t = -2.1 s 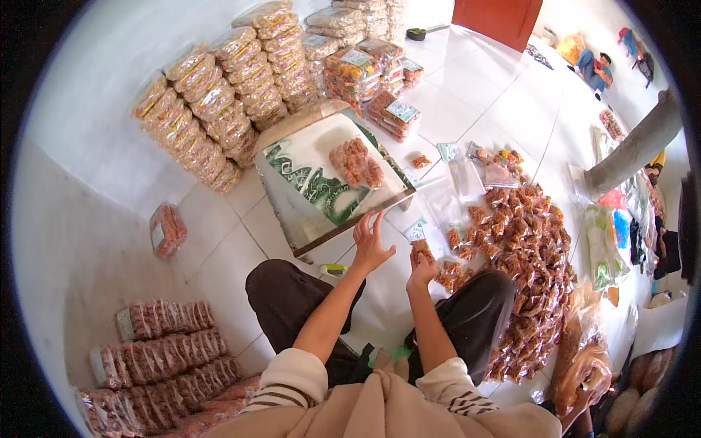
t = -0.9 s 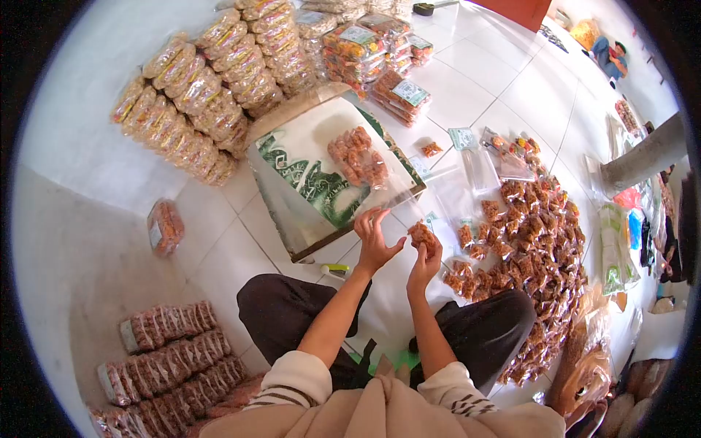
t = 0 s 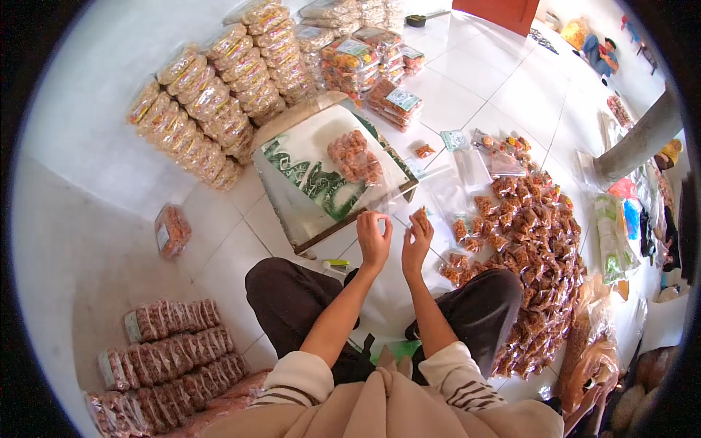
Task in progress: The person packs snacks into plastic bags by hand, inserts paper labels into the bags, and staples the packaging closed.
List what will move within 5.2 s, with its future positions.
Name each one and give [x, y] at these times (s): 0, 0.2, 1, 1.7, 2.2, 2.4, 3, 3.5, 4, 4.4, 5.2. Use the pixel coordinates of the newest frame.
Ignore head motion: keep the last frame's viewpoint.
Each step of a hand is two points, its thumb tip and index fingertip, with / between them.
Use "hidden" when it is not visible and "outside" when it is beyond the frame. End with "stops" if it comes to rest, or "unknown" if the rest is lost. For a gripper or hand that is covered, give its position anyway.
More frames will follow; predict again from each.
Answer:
small brown snack packet: [419, 219] [419, 204] [413, 240] [372, 169] [369, 171] hidden hidden hidden hidden hidden hidden
left hand: [387, 218]/[383, 216] [388, 216]/[376, 210] [390, 222]/[380, 217] [360, 194]/[359, 190] [353, 162]/[358, 156] [355, 163]/[358, 157] [373, 164]/[375, 145] [373, 180]/[377, 159] [377, 179]/[370, 149] [376, 179]/[377, 155] [349, 160]/[347, 146]
right hand: [406, 231]/[416, 214] [395, 218]/[413, 200] [412, 245]/[423, 237] [385, 210]/[383, 198] [372, 202]/[370, 189] [379, 188]/[383, 177] [380, 173]/[383, 171] [373, 187]/[379, 172] [375, 185]/[388, 167] [376, 183]/[384, 173] [375, 192]/[378, 187]

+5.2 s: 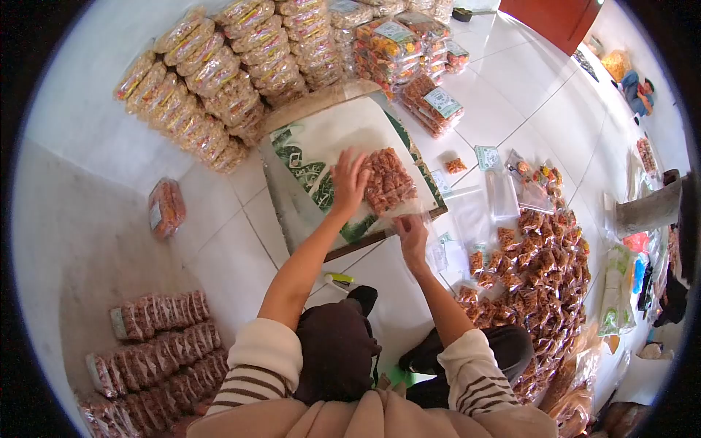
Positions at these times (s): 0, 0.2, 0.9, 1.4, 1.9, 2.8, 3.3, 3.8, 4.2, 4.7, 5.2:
clear plastic bag of snack packets: [388, 183] [388, 180] [385, 181] [384, 176] [380, 169] stops
bunch of small brown snack packets: [468, 301] [468, 301] [468, 301] [468, 301] [469, 304] [472, 310] [467, 287] [467, 278] [449, 278] [484, 271] [478, 291]
left hand: [375, 174]/[375, 157] [367, 169]/[366, 152] [373, 202]/[370, 179] [374, 208]/[388, 190] [375, 215]/[379, 190] [457, 305]/[461, 293] [460, 287]/[453, 275] [465, 268]/[458, 268] [452, 276]/[446, 269] [470, 257]/[480, 258] [480, 265]/[482, 253]
right hand: [398, 218]/[402, 212] [385, 218]/[389, 211] [394, 223]/[396, 214] [392, 207]/[395, 194] [422, 276]/[415, 265] [483, 307]/[482, 304] [466, 288]/[481, 283] [466, 284]/[478, 281] [455, 293]/[469, 285] [476, 268]/[489, 258] [458, 291]/[483, 270]

